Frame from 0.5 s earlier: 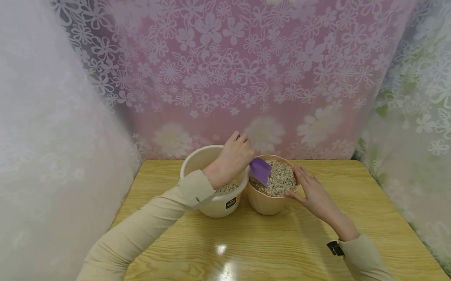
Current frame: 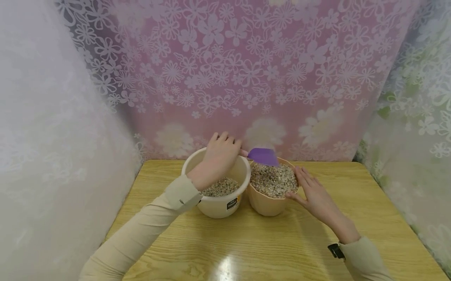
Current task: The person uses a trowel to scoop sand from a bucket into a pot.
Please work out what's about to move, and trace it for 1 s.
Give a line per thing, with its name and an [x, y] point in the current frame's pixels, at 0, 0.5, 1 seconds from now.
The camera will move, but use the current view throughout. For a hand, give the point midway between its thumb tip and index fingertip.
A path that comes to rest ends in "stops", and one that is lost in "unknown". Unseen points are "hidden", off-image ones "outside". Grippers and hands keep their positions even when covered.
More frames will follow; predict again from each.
purple trowel: [261, 156] [235, 156] [221, 174]
left hand: [241, 153] [217, 158] [211, 176]

